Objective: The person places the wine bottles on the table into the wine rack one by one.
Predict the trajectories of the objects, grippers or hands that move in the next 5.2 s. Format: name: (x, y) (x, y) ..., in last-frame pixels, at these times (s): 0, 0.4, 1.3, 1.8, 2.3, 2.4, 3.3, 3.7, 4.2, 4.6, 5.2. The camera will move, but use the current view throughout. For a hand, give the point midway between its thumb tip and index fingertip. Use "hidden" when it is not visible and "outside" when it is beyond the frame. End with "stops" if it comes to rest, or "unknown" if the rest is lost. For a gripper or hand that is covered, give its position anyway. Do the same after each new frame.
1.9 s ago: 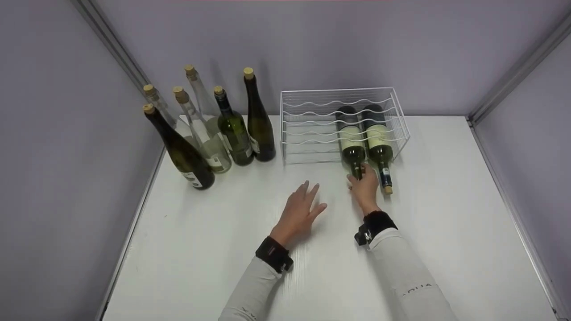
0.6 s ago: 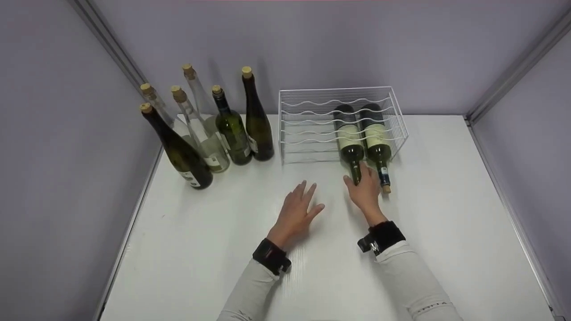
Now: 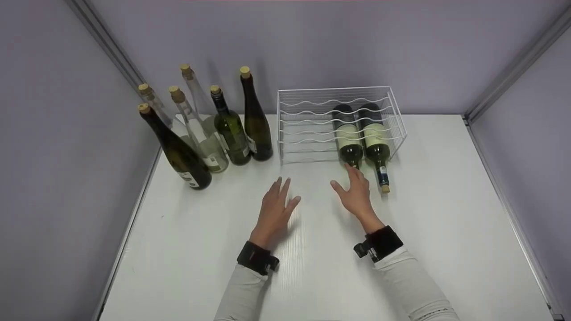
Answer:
dark green tapered wine bottle with white label: (182, 156) (182, 156) (182, 156) (182, 156) (182, 156) (182, 156) (181, 156) (182, 157) (190, 164) (213, 166) (228, 170)
left hand: (291, 188) (272, 183) (229, 182) (205, 181) (182, 173) (180, 170) (181, 157) (184, 159) (191, 166) (208, 171) (220, 172)
right hand: (338, 173) (327, 176) (299, 182) (291, 183) (291, 183) unknown

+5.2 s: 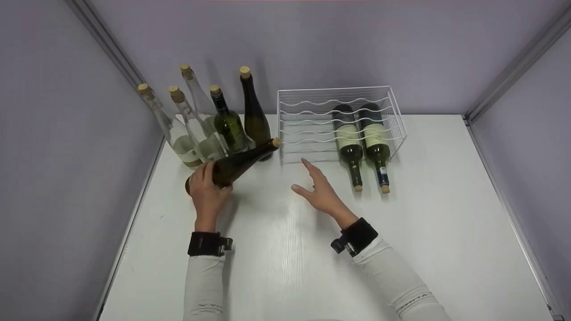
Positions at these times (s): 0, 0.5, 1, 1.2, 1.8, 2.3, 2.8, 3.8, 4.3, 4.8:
dark green tapered wine bottle with white label: (227, 170) (238, 177) (249, 185) (253, 188) (263, 190) (268, 191) (273, 189) (294, 184) (307, 185) (323, 183)
left hand: (220, 172) (229, 177) (243, 185) (248, 187) (256, 186) (257, 185) (265, 188) (259, 184) (274, 186) (291, 187)
right hand: (296, 172) (301, 167) (296, 181) (295, 187) (297, 196) (299, 197) (303, 199) (326, 197) (340, 199) (356, 200)

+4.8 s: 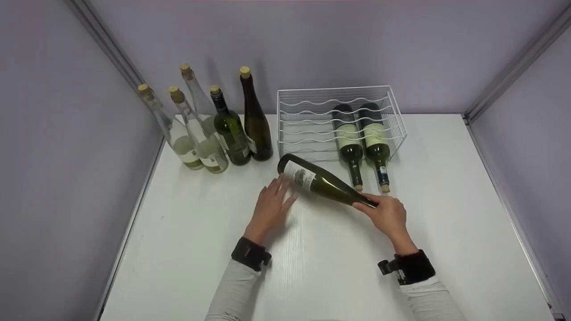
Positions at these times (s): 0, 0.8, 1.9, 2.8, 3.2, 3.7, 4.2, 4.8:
dark green tapered wine bottle with white label: (323, 183) (330, 169) (322, 160) (324, 153) (323, 151) (321, 146) stops
right hand: (356, 200) (359, 196) (342, 193) (335, 187) (328, 184) (328, 180) stops

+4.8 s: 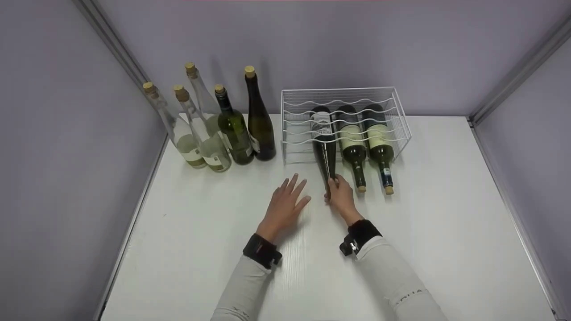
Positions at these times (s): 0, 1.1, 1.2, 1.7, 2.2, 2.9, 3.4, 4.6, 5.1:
right hand: (329, 176) (327, 178) (328, 178) (330, 178) (333, 174) (322, 177) (313, 178) (292, 180) (287, 180)

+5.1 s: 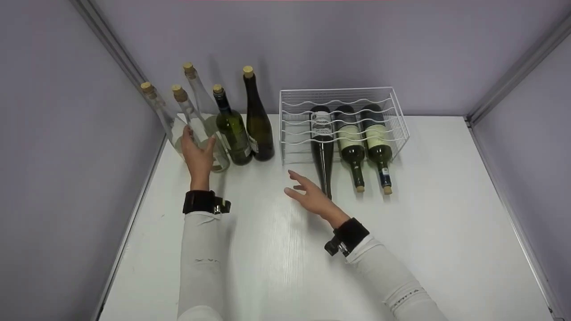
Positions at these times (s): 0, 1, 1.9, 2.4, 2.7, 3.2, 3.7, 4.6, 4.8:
clear wine bottle with white and gold label: (208, 144) (211, 149) (234, 154) (247, 172) (251, 177) (256, 183) (262, 185) (273, 183) (277, 180)
left hand: (199, 130) (205, 138) (236, 151) (255, 167) (261, 176) (269, 184) (276, 187) (276, 187) (265, 182)
right hand: (286, 180) (285, 180) (295, 170) (304, 166) (303, 166) (296, 181) (293, 199) (303, 197) (309, 197)

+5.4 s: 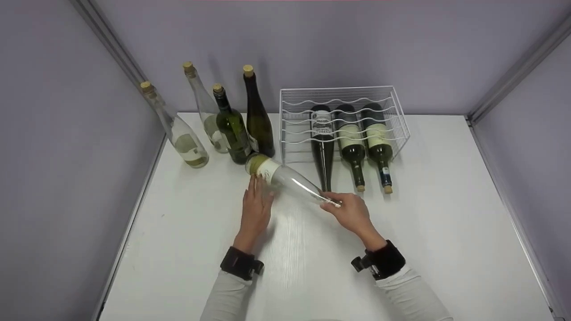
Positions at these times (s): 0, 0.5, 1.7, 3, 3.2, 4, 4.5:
clear wine bottle with white and gold label: (290, 180) (301, 180) (321, 175) (311, 163) (309, 161) (302, 160) (299, 157)
left hand: (265, 183) (268, 186) (279, 186) unknown
right hand: (321, 199) (332, 200) (352, 198) (326, 194) (323, 194) (310, 191) (306, 189)

